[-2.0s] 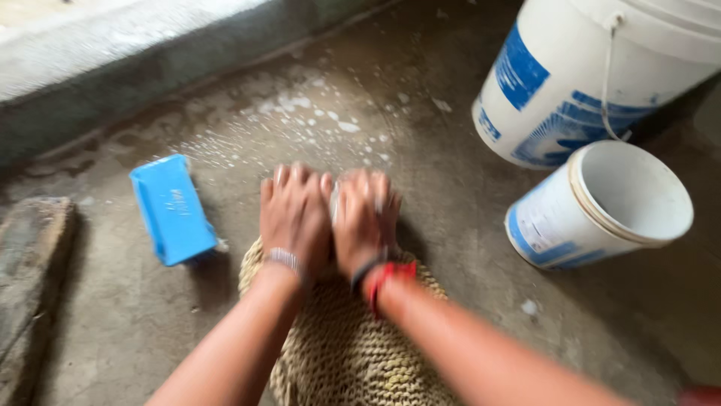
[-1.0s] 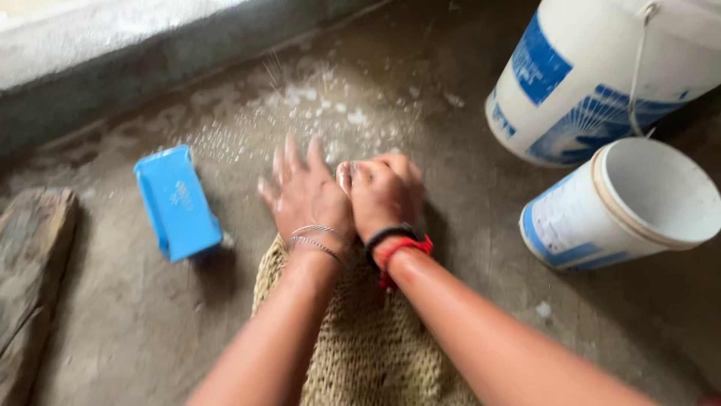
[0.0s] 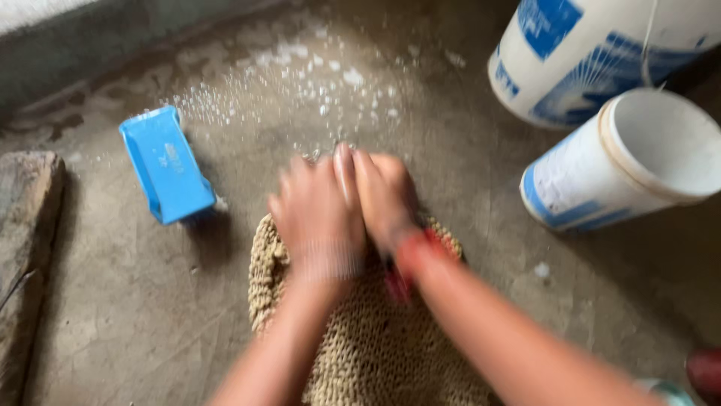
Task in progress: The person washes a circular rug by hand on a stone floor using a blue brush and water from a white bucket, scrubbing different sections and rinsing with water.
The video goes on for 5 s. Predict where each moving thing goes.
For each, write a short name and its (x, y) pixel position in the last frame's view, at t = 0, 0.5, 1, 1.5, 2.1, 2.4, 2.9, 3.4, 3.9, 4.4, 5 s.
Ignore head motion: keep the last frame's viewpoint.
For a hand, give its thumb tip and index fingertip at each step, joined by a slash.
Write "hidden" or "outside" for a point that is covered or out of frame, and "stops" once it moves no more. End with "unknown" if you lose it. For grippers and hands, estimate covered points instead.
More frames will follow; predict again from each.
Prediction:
beige knitted rug: (363, 316) (373, 290) (380, 307) (375, 319) (376, 307) (385, 307) (365, 335) (382, 207) (361, 315) (350, 383) (345, 237)
left hand: (344, 168)/(325, 168) (348, 129)/(327, 128) (348, 196)/(344, 156) (357, 228)/(351, 212) (346, 182)/(338, 172) (358, 271)/(345, 250) (342, 256)/(338, 258) (385, 239)/(370, 232) (357, 199)/(346, 186) (365, 290)/(355, 305) (308, 117)/(278, 114)
right hand: (358, 157)/(351, 184) (364, 123)/(355, 148) (370, 194)/(362, 200) (358, 224)/(370, 208) (363, 186)/(356, 176) (366, 267)/(361, 250) (368, 239)/(365, 241) (437, 201)/(407, 216) (363, 201)/(366, 181) (383, 287)/(377, 299) (378, 143)/(400, 141)

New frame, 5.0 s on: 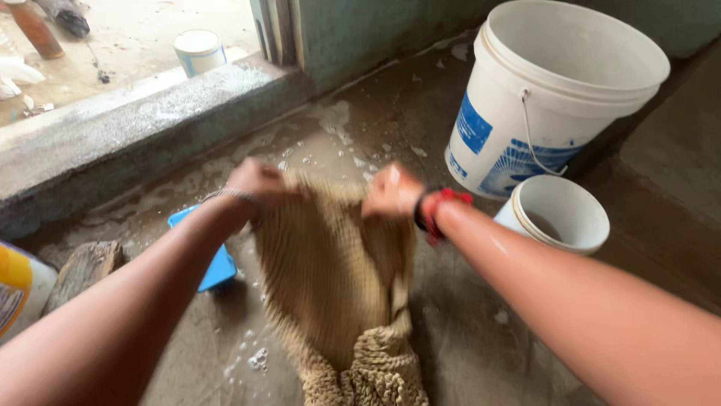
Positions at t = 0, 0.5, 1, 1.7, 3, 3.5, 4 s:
beige knitted rug: (338, 288) (338, 243) (355, 231) (358, 289) (353, 274) (372, 267) (363, 251)
left hand: (304, 195)/(282, 193) (315, 261)/(298, 224) (343, 293)/(354, 269) outside/(351, 400) (374, 351)/(331, 299) (406, 366)/(396, 312) (345, 283)/(349, 244)
right hand: (362, 209)/(381, 206) (382, 287)/(386, 259) (398, 326)/(390, 284) (383, 309)/(405, 294) (352, 247)/(346, 267) (441, 245)/(459, 228) (355, 259)/(360, 215)

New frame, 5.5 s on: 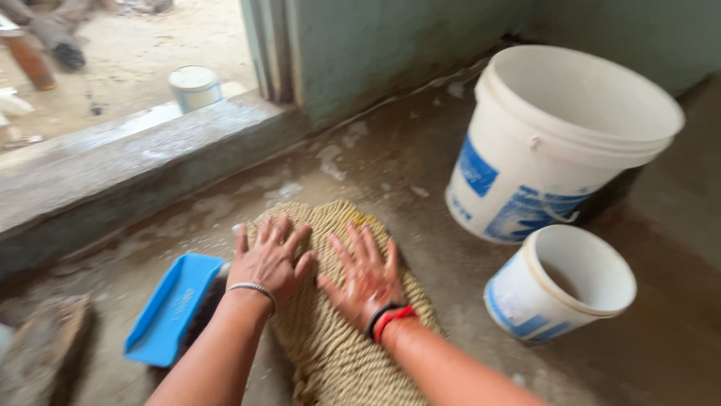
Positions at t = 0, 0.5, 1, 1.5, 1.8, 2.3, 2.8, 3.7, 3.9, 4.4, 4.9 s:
beige knitted rug: (332, 316) (333, 322) (357, 338) (359, 327) (362, 344) (326, 312) (342, 340) stops
blue scrub brush: (175, 309) (201, 297) (258, 340) (258, 340) (258, 340) (258, 340) (258, 340) (258, 340) (258, 340) (258, 340) (226, 292)
small white bucket with blue label: (560, 283) (560, 283) (509, 281) (500, 269) (510, 273) stops
small cup of green detergent: outside outside outside outside outside outside outside (522, 393) (515, 388) outside outside
left hand: (307, 255)/(296, 221) (225, 262)/(223, 232) (333, 283)/(325, 295) (358, 299)/(356, 299) (428, 348)/(414, 329) (442, 370)/(435, 335) outside/(537, 379) outside outside/(497, 403) (369, 378)/(347, 337) (290, 317)/(261, 264)
right hand: (320, 280)/(333, 233) (375, 274)/(368, 256) (462, 294)/(452, 294) (455, 274)/(441, 278) (495, 334)/(508, 347) outside outside/(548, 373) (497, 401)/(500, 350) (492, 405)/(495, 354) (476, 398)/(488, 355) outside/(357, 365)

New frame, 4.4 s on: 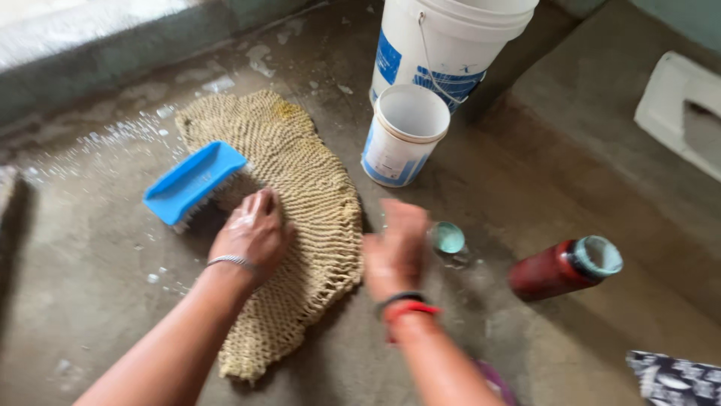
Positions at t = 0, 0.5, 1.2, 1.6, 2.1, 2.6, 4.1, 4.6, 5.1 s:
blue scrub brush: (195, 183) (160, 141) (253, 193) (248, 196) (247, 181) (230, 148) (261, 177) (280, 199) (272, 222)
left hand: (292, 224)/(274, 195) (222, 175)/(189, 119) (253, 182)/(238, 172) (257, 203)/(235, 168) (262, 189)/(246, 146) (257, 149)/(251, 126) (268, 177)/(291, 165) (305, 202)/(321, 187) (280, 241)/(309, 225)
right hand: (376, 237)/(385, 204) (255, 269)/(282, 215) (266, 270)/(286, 220) (269, 297)/(283, 246) (269, 236)/(280, 190) (255, 220)/(274, 174) (233, 376)/(235, 276) (241, 389)/(227, 290) (238, 385)/(228, 294)

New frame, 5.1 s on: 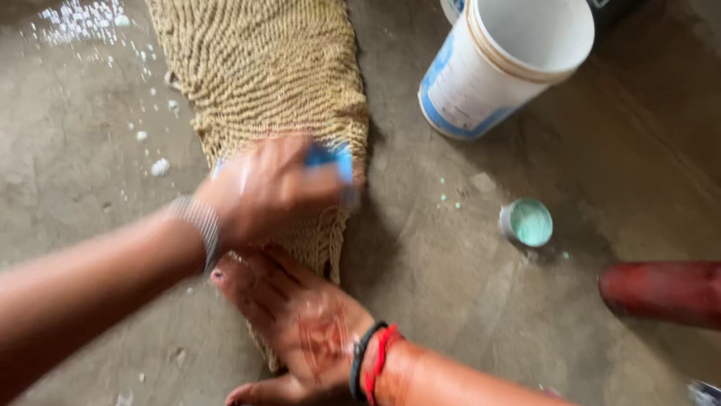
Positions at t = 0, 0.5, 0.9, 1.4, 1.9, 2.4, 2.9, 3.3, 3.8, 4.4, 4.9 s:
blue scrub brush: (293, 173) (212, 95) (213, 213) outside outside (219, 14) (252, 19) (229, 55) (191, 3) (209, 8) outside
left hand: (303, 201)/(345, 184) (279, 105)/(283, 75) (273, 198)/(269, 164) outside outside (266, 4)/outside (287, 38)/(311, 2) (272, 54)/(260, 23) (249, 3)/outside (260, 6)/outside outside
right hand: (241, 401)/(229, 278) (251, 247)/(283, 157) (253, 332)/(292, 250) (245, 286)/(294, 207) (240, 285)/(289, 206) (238, 303)/(286, 220) (224, 320)/(283, 226) (217, 223)/(271, 139) (231, 217)/(281, 155) (226, 247)/(278, 162) (227, 262)/(276, 168)

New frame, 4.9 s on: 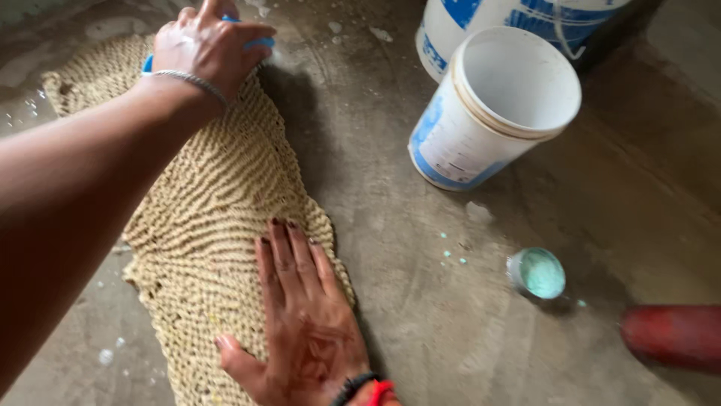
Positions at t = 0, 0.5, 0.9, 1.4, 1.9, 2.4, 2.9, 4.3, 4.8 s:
beige knitted rug: (220, 226) (220, 226) (220, 226) (220, 226) (220, 226) (220, 226) (220, 226) (220, 226) (187, 268)
blue scrub brush: (212, 47) (129, 50) (119, 103) (165, 132) (149, 163) (49, 105) (157, 85) outside outside
left hand: (270, 42)/(275, 23) (191, 51)/(192, 16) (161, 99)/(180, 68) (210, 128)/(219, 103) (212, 152)/(212, 129) (104, 66)/(94, 42) (213, 66)/(219, 44) outside outside
right hand: (225, 340)/(274, 236) (222, 344)/(268, 232) (216, 346)/(269, 228) (216, 348)/(270, 228) (204, 312)/(250, 209) (198, 383)/(259, 256) (193, 382)/(255, 255) (204, 216)/(242, 218) (103, 143)/(130, 136)

